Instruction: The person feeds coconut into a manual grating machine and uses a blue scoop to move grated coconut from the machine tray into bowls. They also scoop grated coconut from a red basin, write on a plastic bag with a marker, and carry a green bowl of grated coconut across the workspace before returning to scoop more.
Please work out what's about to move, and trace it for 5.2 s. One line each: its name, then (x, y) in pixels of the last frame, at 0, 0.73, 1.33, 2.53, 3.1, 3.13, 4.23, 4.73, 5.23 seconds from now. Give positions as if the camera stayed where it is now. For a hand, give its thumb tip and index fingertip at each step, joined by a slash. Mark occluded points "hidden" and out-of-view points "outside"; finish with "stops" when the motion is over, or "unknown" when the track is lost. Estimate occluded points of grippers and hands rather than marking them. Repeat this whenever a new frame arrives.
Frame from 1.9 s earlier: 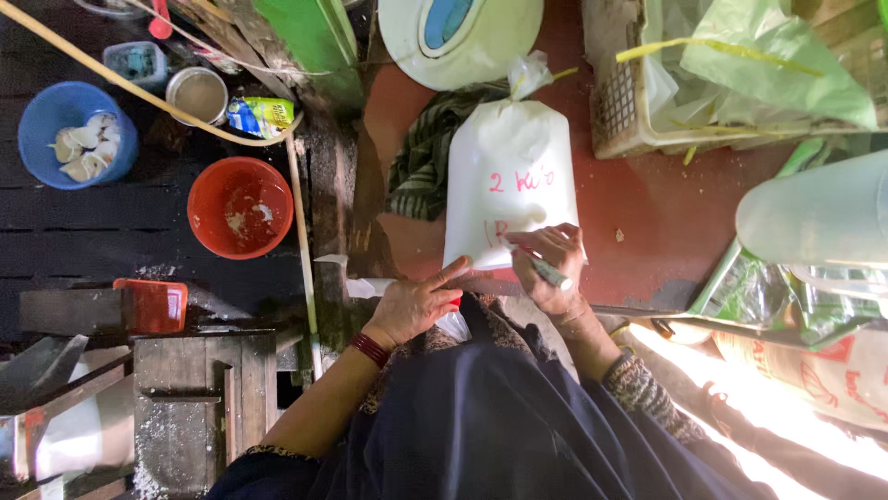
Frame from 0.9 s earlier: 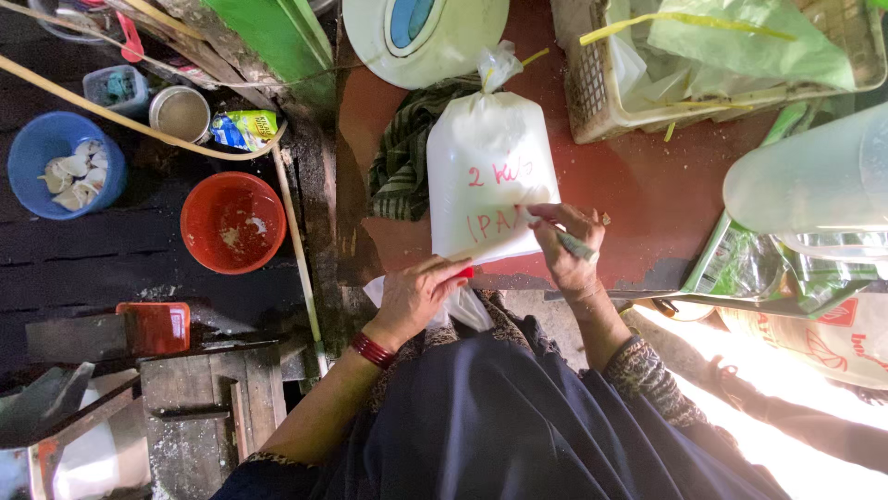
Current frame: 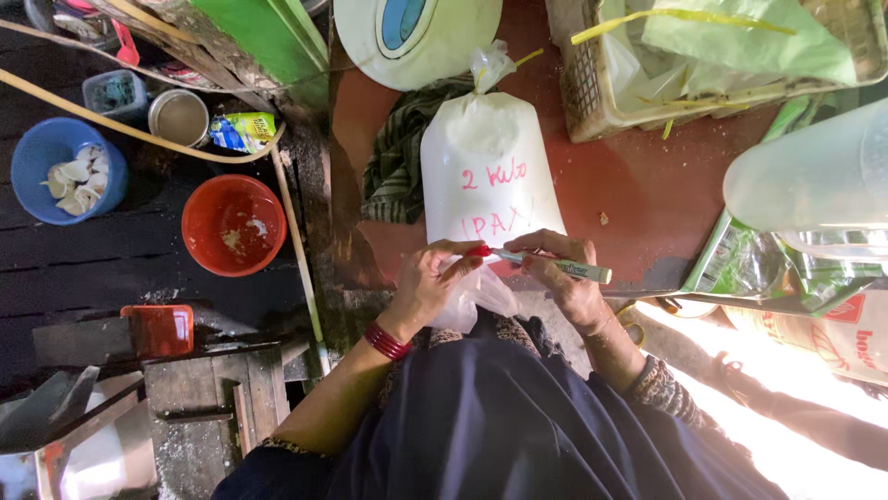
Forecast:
marker pen with red cap: (555, 265) (610, 143) (669, 11) stops
filled white labelled bag: (488, 171) (488, 171) (488, 171) (488, 171) (488, 171) (488, 171) (514, 213) (482, 274) (409, 383)
translucent plastic carrier bag: (475, 294) (451, 275) (439, 239) (490, 247) (420, 305) (425, 306) (395, 295) (455, 297) (400, 255)
left hand: (474, 261)/(479, 247) (466, 244)/(442, 183) (430, 239)/(417, 202) (404, 278)/(397, 248) (417, 324)/(400, 297) (410, 320)/(399, 300) (375, 307)/(327, 239) (436, 290)/(369, 240) (370, 262)/(401, 218)
right hand: (530, 265)/(514, 258) (594, 154)/(591, 144) (447, 223)/(459, 193) (603, 159)/(609, 155) (436, 281)/(432, 274) (439, 276)/(434, 269) (563, 90)/(559, 106) (660, 208)/(640, 212) (476, 460)/(476, 434)

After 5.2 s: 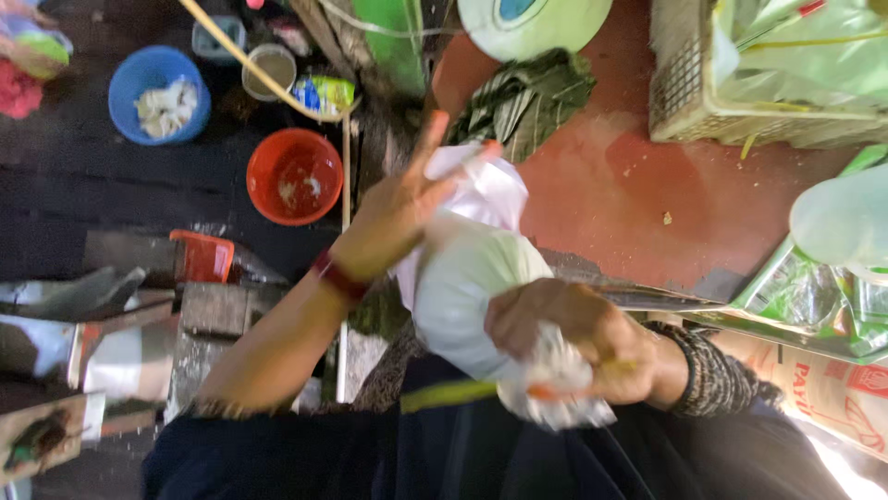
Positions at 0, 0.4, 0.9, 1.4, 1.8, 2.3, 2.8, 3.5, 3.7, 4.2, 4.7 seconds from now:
filled white labelled bag: (479, 292) (545, 243) (689, 270) (663, 200) (620, 207) (641, 181) (595, 138) hidden hidden hidden hidden
translucent plastic carrier bag: (479, 194) (533, 191) (689, 261) (642, 212) (609, 207) (637, 171) (590, 132) hidden hidden hidden hidden
clear plastic jug: (844, 219) (844, 219) (844, 219) (844, 219) (844, 219) hidden hidden outside outside outside outside
left hand: (442, 203)/(483, 166) (483, 329)/(498, 300) (581, 302)/(627, 307) (556, 204)/(566, 201) (488, 116)/(493, 103) (343, 226)/(324, 205) (238, 282)/(224, 268) (197, 161)/(176, 135) (147, 112)/(127, 95) (71, 154)/(71, 155) outside
right hand: (523, 382)/(527, 357) (555, 269)/(561, 249) (762, 261)/(781, 245) (640, 172)/(636, 166) (542, 135)/(559, 146) (630, 158)/(640, 138) (555, 130)/(561, 116) (83, 76)/(84, 63) (8, 104)/outside outside outside

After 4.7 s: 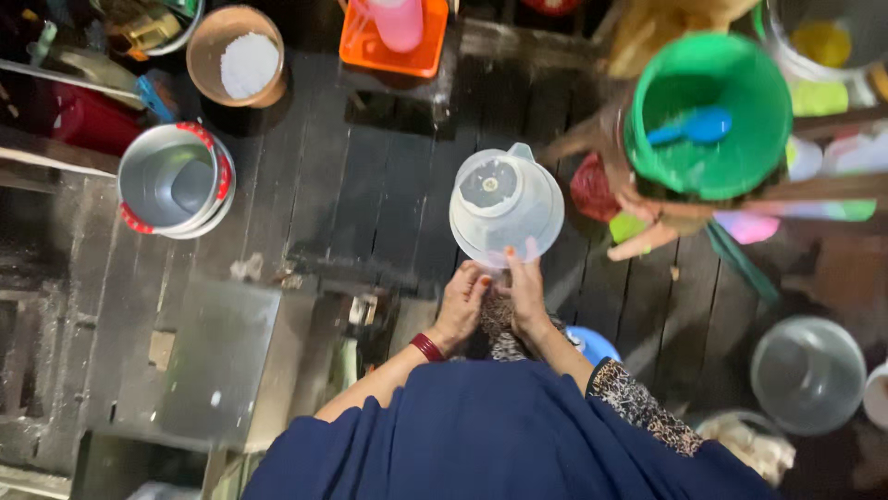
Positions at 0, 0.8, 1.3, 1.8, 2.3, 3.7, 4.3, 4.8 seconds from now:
clear plastic jug: (505, 208) (509, 103) (503, 65) stops
blue plastic scoop: (694, 128) (694, 128) (694, 128) (675, 176) outside outside outside outside
left hand: (485, 278)/(490, 275) (450, 208)/(437, 189) (418, 205)/(414, 187) (420, 129)/(412, 118) outside outside outside outside
right hand: (508, 254)/(519, 236) (507, 115)/(511, 121) (537, 102)/(543, 91) (652, 188)/(649, 195) outside outside outside outside

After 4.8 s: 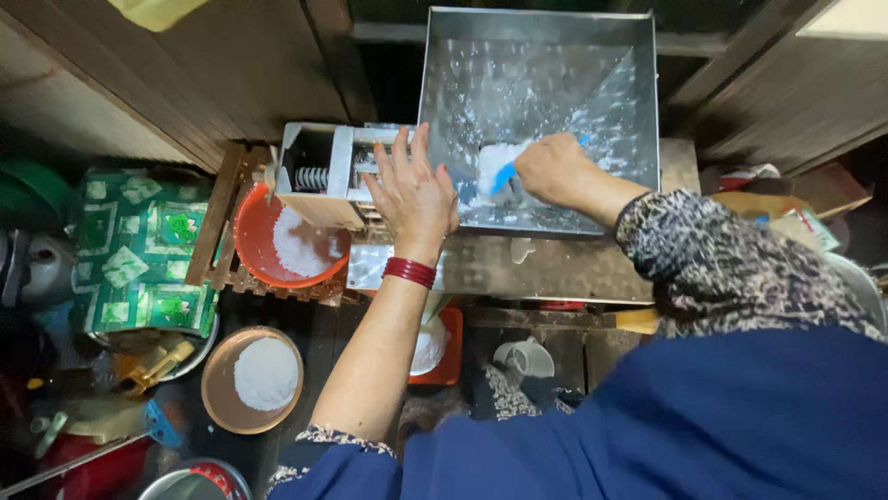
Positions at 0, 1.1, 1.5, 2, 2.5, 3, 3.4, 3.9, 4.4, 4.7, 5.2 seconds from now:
blue plastic scoop: (505, 175) (529, 152) (513, 149) (504, 137) (489, 187) (532, 129) (561, 152) (549, 145) (555, 133) (559, 130) (587, 125)
left hand: (440, 170)/(419, 121) (441, 173)/(420, 126) (440, 173)/(420, 128) (437, 173)/(419, 130) (440, 173)/(420, 130) (441, 168)/(422, 125) (435, 162)/(407, 103) (433, 155)/(405, 103) (436, 154)/(412, 113) (442, 149)/(418, 112) (453, 144)/(431, 114)
right hand: (536, 171)/(543, 174) (565, 151)/(568, 151) (535, 158)/(534, 155) (522, 155)/(528, 152) (536, 168)/(538, 170) (582, 156)/(564, 136) (589, 174)/(583, 139) (583, 169)/(581, 136) (588, 159)/(585, 129) (596, 158)/(592, 127) (615, 149)/(613, 120)

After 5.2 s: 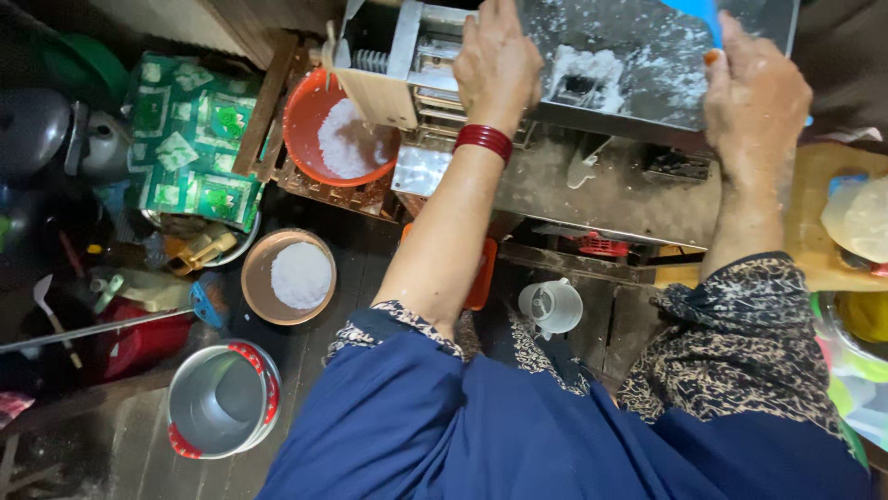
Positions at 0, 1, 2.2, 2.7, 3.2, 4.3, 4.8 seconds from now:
blue plastic scoop: (698, 11) (709, 15) (702, 7) hidden hidden (616, 45) (590, 83)
left hand: (525, 45)/(508, 4) (525, 45)/outside (522, 50)/outside (526, 42)/(512, 46) (521, 79)/(508, 93) (508, 75)/outside (510, 85)/(479, 14)
right hand: (716, 60)/(723, 22) (720, 57)/(724, 17) (718, 56)/(722, 23) (725, 58)/(730, 54) unknown

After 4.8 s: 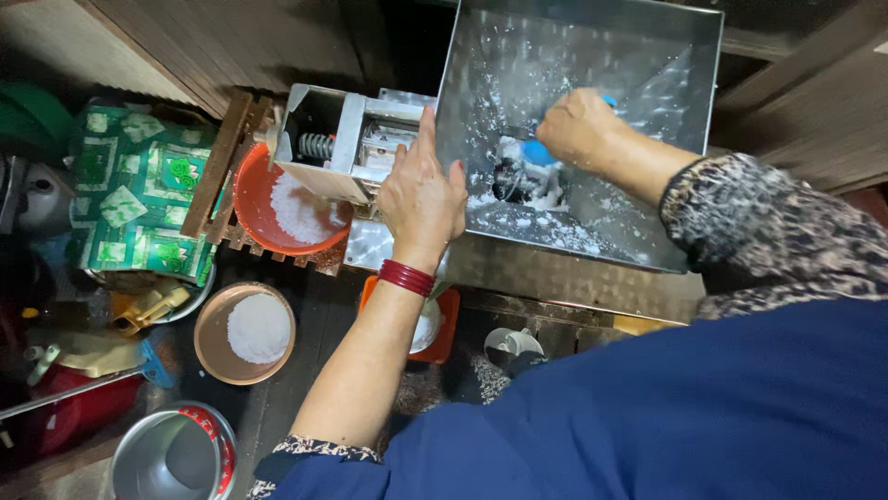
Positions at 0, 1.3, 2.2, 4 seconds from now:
blue plastic scoop: (541, 150) (528, 181) (554, 162) hidden
left hand: (458, 167)/(423, 105) (449, 160)/(418, 100) (451, 145)/(422, 84) (351, 375)/(339, 347)
right hand: (559, 140)/(564, 143) (554, 187)/(560, 182) (587, 190)/(582, 165) (612, 227)/(635, 208)

